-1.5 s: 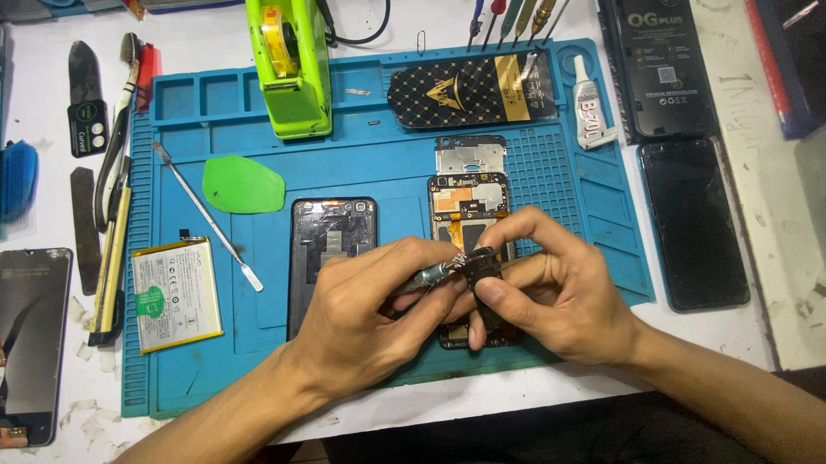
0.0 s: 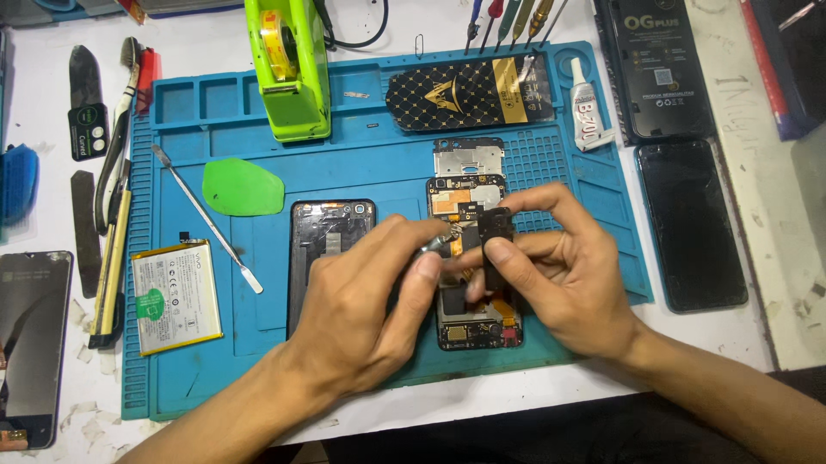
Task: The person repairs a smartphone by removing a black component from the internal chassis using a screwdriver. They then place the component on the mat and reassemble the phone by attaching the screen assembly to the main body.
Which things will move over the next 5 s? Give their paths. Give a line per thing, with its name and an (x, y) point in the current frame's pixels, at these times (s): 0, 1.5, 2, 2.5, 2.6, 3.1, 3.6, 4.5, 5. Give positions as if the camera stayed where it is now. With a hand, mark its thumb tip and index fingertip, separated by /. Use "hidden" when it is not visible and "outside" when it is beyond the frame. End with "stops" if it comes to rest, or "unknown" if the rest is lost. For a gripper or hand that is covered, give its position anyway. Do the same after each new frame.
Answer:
small black speaker module: (496, 238) (471, 235) (466, 230) (468, 225) (470, 225) (475, 221) (482, 223) (498, 214) (479, 221)
silver precision screwdriver: (426, 251) hidden (416, 254) (418, 254) (426, 248) (420, 256) (422, 254) (446, 240) (447, 246)
left hand: (428, 261)/(442, 232) (441, 261)/(448, 224) (438, 260)/(412, 258) (440, 258)/(418, 252) (435, 256)/(408, 260) (446, 266)/(423, 232) (435, 259)/(415, 248) (438, 253)/(446, 224) (420, 266)/(436, 239)
right hand: (496, 252)/(501, 218) (473, 261)/(472, 225) (466, 261)/(466, 224) (472, 256)/(472, 223) (471, 257)/(471, 226) (477, 247)/(486, 221) (482, 247)/(488, 208) (495, 239)/(491, 210) (481, 246)/(476, 206)

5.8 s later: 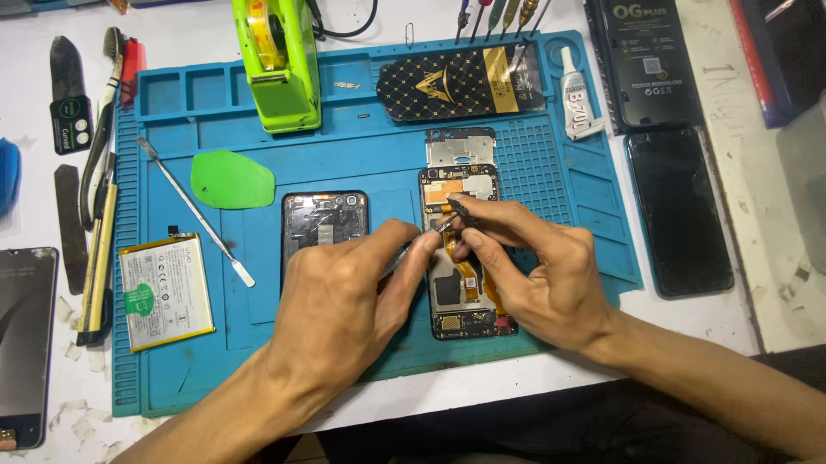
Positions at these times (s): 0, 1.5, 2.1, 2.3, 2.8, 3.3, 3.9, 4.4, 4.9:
small black speaker module: (462, 215) (463, 213) (466, 208) (462, 213) (464, 209) (465, 207) (464, 208) (463, 214) (482, 204)
silver precision screwdriver: (410, 249) (411, 249) (420, 242) (397, 251) (420, 237) (429, 228) (427, 233) (429, 238) (428, 221)
left hand: (433, 246)/(418, 249) (432, 249)/(407, 251) (433, 247)/(405, 254) (427, 236)/(406, 256) (433, 248)/(404, 251) (435, 243)/(404, 256) (432, 243)/(397, 260) (442, 250)/(397, 274) (414, 230)/(392, 253)
right hand: (468, 243)/(458, 200) (472, 241)/(461, 199) (477, 232)/(465, 191) (472, 235)/(460, 200) (470, 236)/(461, 194) (466, 234)/(460, 193) (465, 236)/(458, 197) (467, 240)/(459, 199) (490, 227)/(485, 197)

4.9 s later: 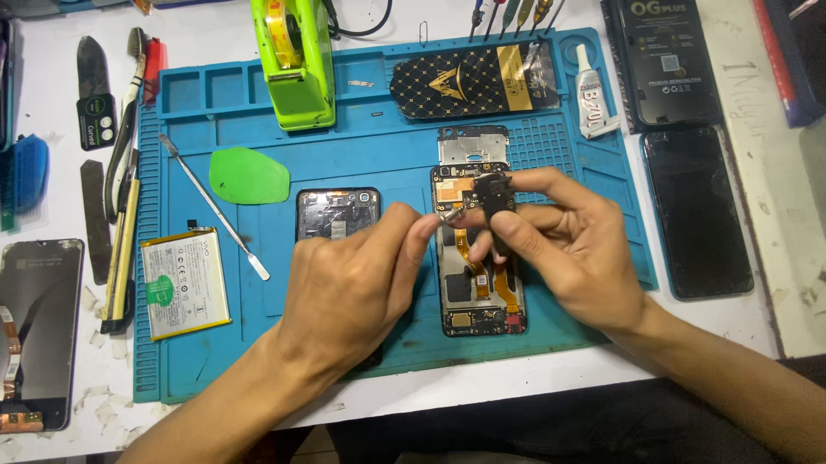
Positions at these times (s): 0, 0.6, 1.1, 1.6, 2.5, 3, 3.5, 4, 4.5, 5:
small black speaker module: (494, 202) (511, 208) (482, 272) (499, 236) (385, 157) (366, 145) stops
silver precision screwdriver: (440, 218) (411, 225) (415, 249) stops
left hand: (427, 227)/(404, 250) (427, 222)/(392, 230) (478, 288)/(466, 292) (461, 256)/(454, 252) (348, 157)/(332, 178) (428, 246)/(394, 241) (410, 218)/(377, 250) (412, 220)/(377, 250) (434, 230)/(404, 237) (439, 241)/(427, 230)
right hand: (502, 225)/(497, 195) (513, 225)/(492, 217) (514, 277)/(490, 246) (488, 249)/(497, 209) (493, 219)/(505, 185) (493, 223)/(499, 185) (457, 222)/(452, 177) (458, 218)/(447, 168) (462, 221)/(457, 156) (492, 214)/(475, 174)

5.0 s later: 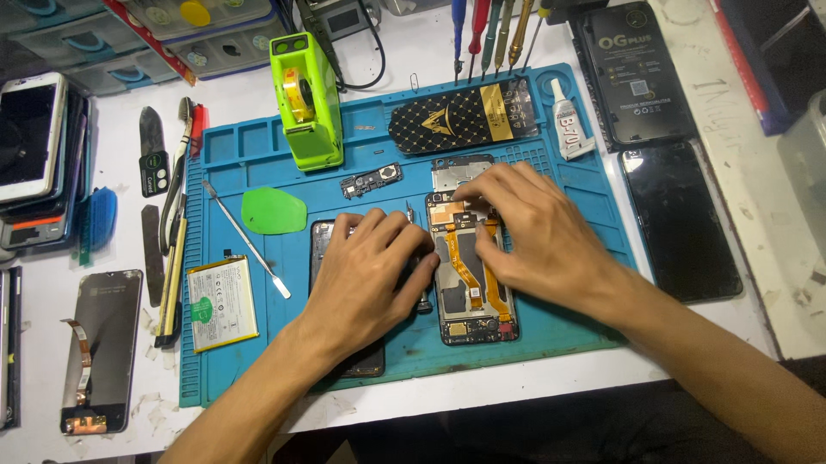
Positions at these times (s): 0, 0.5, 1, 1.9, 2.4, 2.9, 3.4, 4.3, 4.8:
left hand: (434, 258)/(423, 249) (441, 216)/(431, 226) (454, 227)/(439, 242) (456, 227)/(442, 234) (438, 217)/(443, 216) (437, 223)/(440, 225) (453, 232)/(441, 232) (453, 229)/(454, 227) (437, 207)/(443, 207)
right hand: (481, 232)/(463, 198) (475, 230)/(468, 202) (477, 229)/(468, 202) (472, 227)/(467, 203) (477, 226)/(472, 210) stops

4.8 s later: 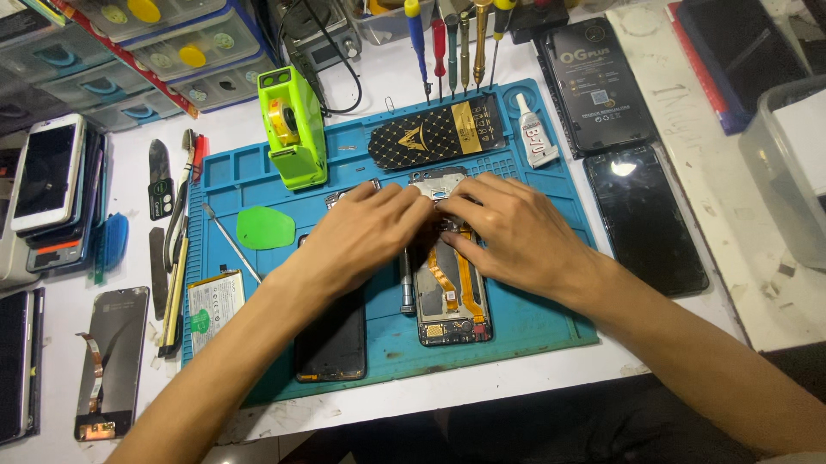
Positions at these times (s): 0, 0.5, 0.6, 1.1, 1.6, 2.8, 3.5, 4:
silver precision screwdriver: (405, 272) (405, 272) (405, 272) (405, 272) (405, 272) (386, 237) (385, 228) (375, 237)
left hand: (409, 215)/(416, 215) (411, 246)/(412, 232) (410, 247)/(414, 231) (392, 231)/(396, 228) (407, 253)/(388, 247) (386, 236)/(366, 245) (384, 226)/(374, 230) (384, 231)/(360, 237)
right hand: (446, 232)/(443, 216) (435, 249)/(425, 221) (433, 248)/(423, 215) (440, 242)/(427, 237) (437, 234)/(425, 212) (438, 244)/(427, 197) (437, 243)/(426, 198) (429, 243)/(415, 244)

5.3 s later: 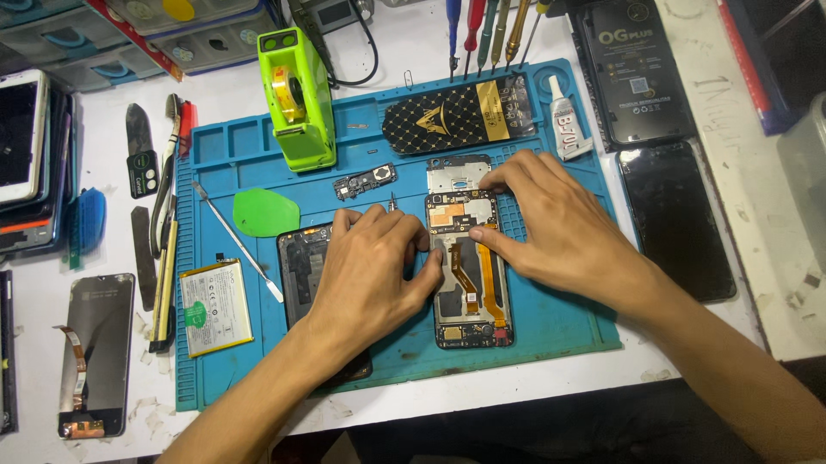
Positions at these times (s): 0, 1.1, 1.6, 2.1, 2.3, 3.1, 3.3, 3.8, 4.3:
silver precision screwdriver: (392, 206) (523, 211) stops
phone chassis with screen and orange flex cables: (470, 268) (453, 204) (534, 135) (435, 215) (425, 217) (419, 208) (447, 254) (448, 246) (443, 246)
left hand: (439, 252)/(419, 256) (455, 274)/(451, 229) (449, 249)/(445, 239) (395, 194)/(399, 193) (384, 186)/(391, 195) (314, 191)/(333, 220) (371, 231)/(378, 248) (323, 191)/(285, 229) (152, 246)/(142, 289)
right hand: (475, 234)/(486, 191) (463, 263)/(445, 154) (570, 135)/(488, 109) (502, 196)/(457, 154) (513, 180)/(451, 170) (480, 247)/(529, 271) (467, 257)/(440, 263) (443, 260)/(412, 217) (435, 266)/(410, 212)

